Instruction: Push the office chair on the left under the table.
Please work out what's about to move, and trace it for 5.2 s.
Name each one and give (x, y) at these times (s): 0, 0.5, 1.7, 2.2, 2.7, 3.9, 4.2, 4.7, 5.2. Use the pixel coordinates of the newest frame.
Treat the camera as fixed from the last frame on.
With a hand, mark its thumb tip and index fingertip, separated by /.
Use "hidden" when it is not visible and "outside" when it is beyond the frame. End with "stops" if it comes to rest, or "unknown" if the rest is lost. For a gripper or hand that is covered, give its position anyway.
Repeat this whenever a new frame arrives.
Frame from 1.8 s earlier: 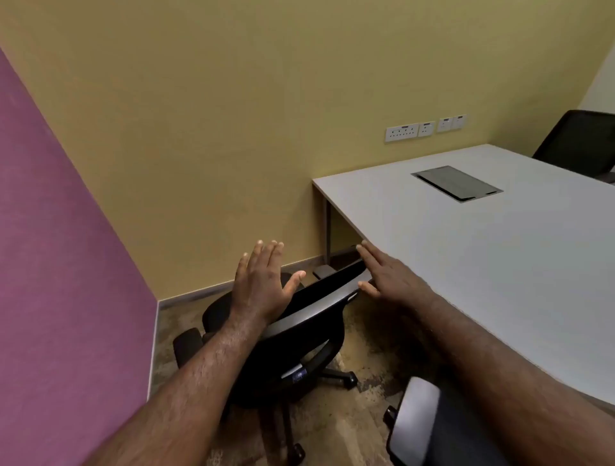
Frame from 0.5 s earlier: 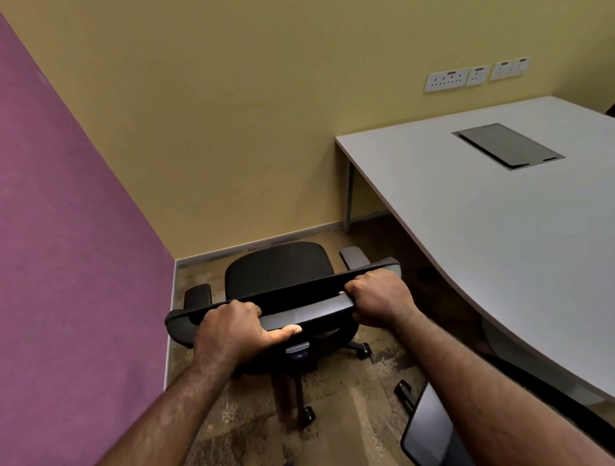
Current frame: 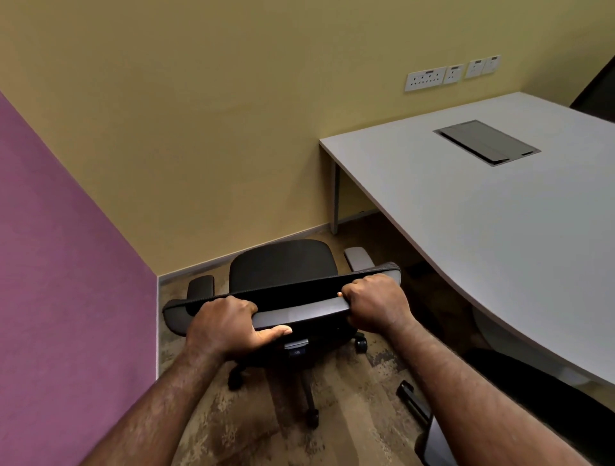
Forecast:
black mesh office chair: (286, 306) (287, 284) (323, 222) (327, 212) (334, 206) (349, 205) (351, 208) (359, 221) (359, 221)
left hand: (289, 330)/(244, 325) (270, 291)/(237, 285) (288, 189)/(277, 183) (286, 165)/(282, 159) (295, 143)/(296, 143) (315, 131)/(313, 128) (313, 127)/(313, 127) (330, 122)/(343, 112) (378, 147)/(411, 124)
right hand: (344, 303)/(350, 302) (330, 284)/(335, 282) (328, 202)/(328, 204) (314, 180)/(312, 181) (322, 161)/(322, 163) (335, 144)/(337, 146) (332, 146)/(337, 145) (349, 164)/(378, 147) (397, 205)/(446, 183)

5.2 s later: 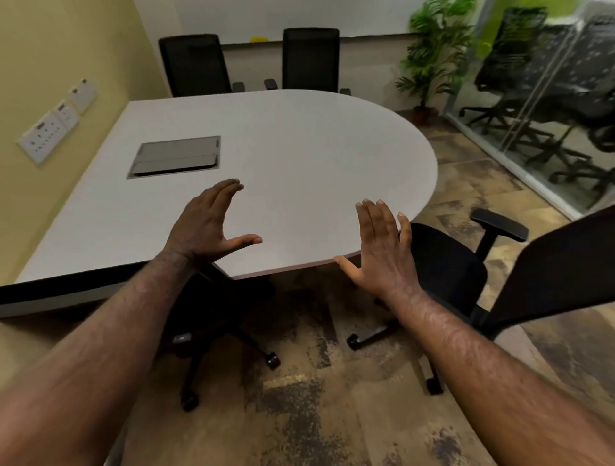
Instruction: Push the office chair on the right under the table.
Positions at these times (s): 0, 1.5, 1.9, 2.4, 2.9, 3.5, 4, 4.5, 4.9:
black mesh office chair: (490, 283) (490, 283) (490, 283) (490, 283) (496, 284) (492, 273) (479, 272) (459, 267) (437, 263)
left hand: (261, 236)/(240, 187) (593, 178)/(577, 150) outside outside/(589, 172) outside/(591, 185) outside outside outside (609, 218)/(576, 237)
right hand: (338, 259)/(363, 205) outside outside outside outside outside outside outside (584, 203)/(581, 198)

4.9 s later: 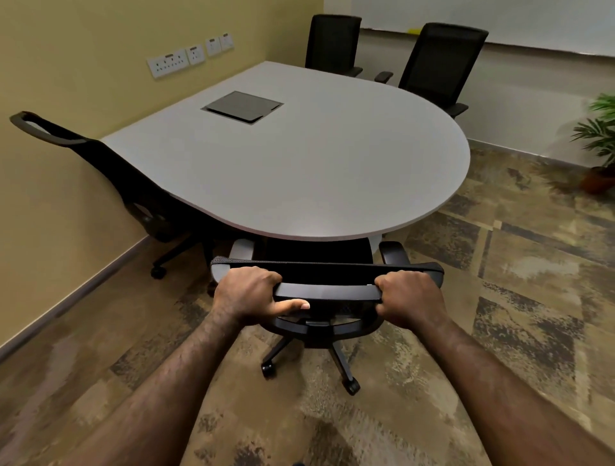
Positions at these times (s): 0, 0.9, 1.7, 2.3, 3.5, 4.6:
black mesh office chair: (322, 296) (325, 303) (348, 298) (345, 283) (299, 249) (300, 248)
left hand: (309, 302)/(264, 293) (313, 319)/(266, 314) (364, 318)/(314, 308) (359, 265)/(315, 262) (258, 207)/(231, 205) (263, 211)/(243, 203)
right hand: (377, 298)/(383, 293) (382, 316)/(390, 310) (425, 311)/(432, 305) (414, 262)/(418, 255) (317, 218)/(323, 214) (321, 223)/(332, 198)

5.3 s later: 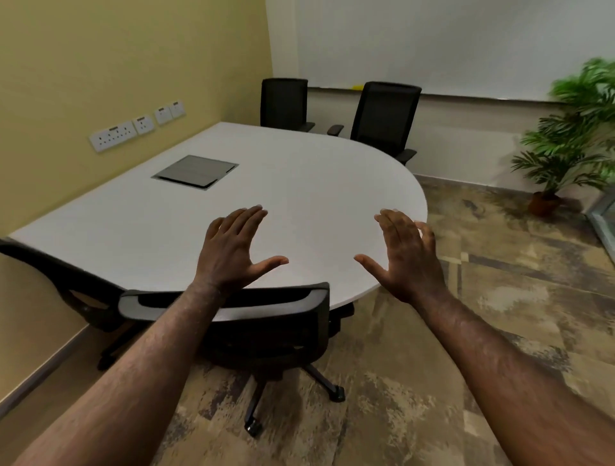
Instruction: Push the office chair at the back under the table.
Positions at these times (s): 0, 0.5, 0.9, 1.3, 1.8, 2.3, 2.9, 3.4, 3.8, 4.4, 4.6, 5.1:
left hand: (286, 256)/(263, 213) (372, 183)/(353, 147) (417, 142)/(405, 110) (462, 136)/(451, 109) (490, 127)/(473, 106) (465, 126)/(448, 114) (456, 115)/(438, 108) (448, 118)/(429, 113) (429, 117)/(410, 116) (411, 93)/(395, 95) (410, 82)/(394, 82) (391, 71)/(375, 71)
right hand: (359, 254)/(379, 219) (452, 184)/(481, 150) (495, 150)/(529, 122) (528, 143)/(559, 120) (551, 130)/(573, 110) (529, 122)/(541, 109) (496, 114)/(501, 104) (472, 109)/(471, 100) (450, 104)/(447, 97) (432, 85)/(428, 82) (425, 78)/(421, 74) (397, 68)/(391, 64)

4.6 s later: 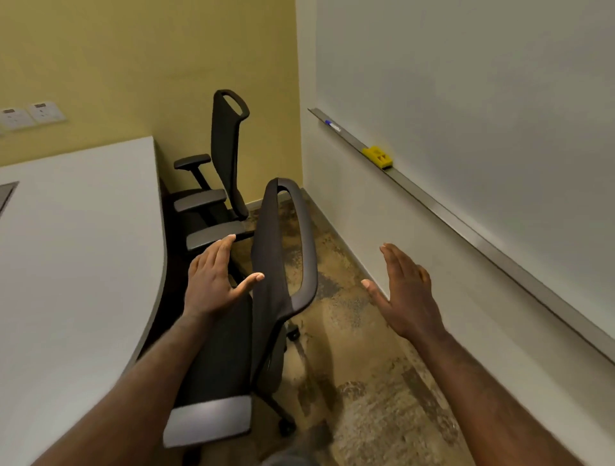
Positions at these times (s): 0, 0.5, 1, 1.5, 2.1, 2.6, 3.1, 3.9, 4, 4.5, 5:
black mesh office chair: (255, 322) (255, 322) (255, 322) (255, 322) (255, 322) (255, 322) (228, 316) (232, 321) (232, 321) (234, 322) (236, 326)
left hand: (260, 272)/(232, 238) (275, 193)/(244, 173) (261, 162)/(230, 155) (233, 166)/(203, 169) (218, 199)/(193, 207) (204, 224)/(187, 241) (206, 226)/(187, 254) (211, 225)/(185, 245) (212, 225)/(186, 246) (203, 226)/(184, 249) (232, 227)/(191, 239)
right hand: (367, 278)/(383, 247) (340, 182)/(347, 159) (298, 148)/(295, 130) (262, 158)/(252, 147) (235, 195)/(222, 186) (228, 227)/(218, 217) (228, 239)/(217, 223) (229, 245)/(224, 225) (229, 244)/(224, 225) (221, 234)/(220, 232) (206, 236)/(208, 244)

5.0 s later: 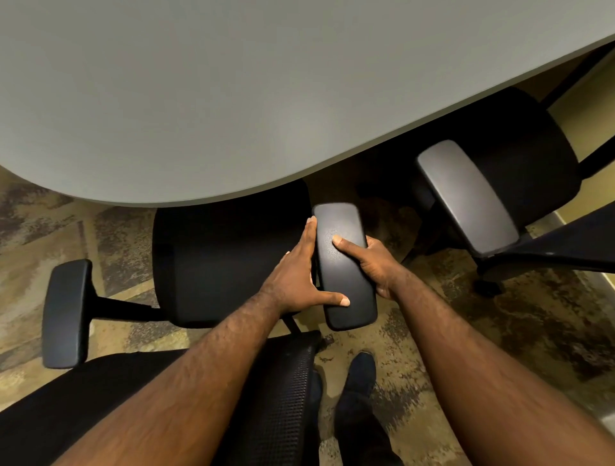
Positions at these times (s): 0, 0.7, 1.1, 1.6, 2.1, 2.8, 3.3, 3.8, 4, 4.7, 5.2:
black mesh office chair: (211, 312) (219, 310) (215, 309) (223, 321) (223, 321) (219, 320) (225, 311) (214, 274) (211, 265) (210, 227) (208, 210)
left hand: (352, 302)/(313, 215) (345, 305)/(316, 238) (341, 300)/(324, 256) (318, 287)/(301, 235) (209, 350)/(207, 273) outside outside outside outside outside outside
right hand: (331, 241)/(336, 243) (330, 255)/(335, 254) (330, 252)/(336, 251) (341, 259)/(366, 235) (291, 294)/(301, 260) unknown

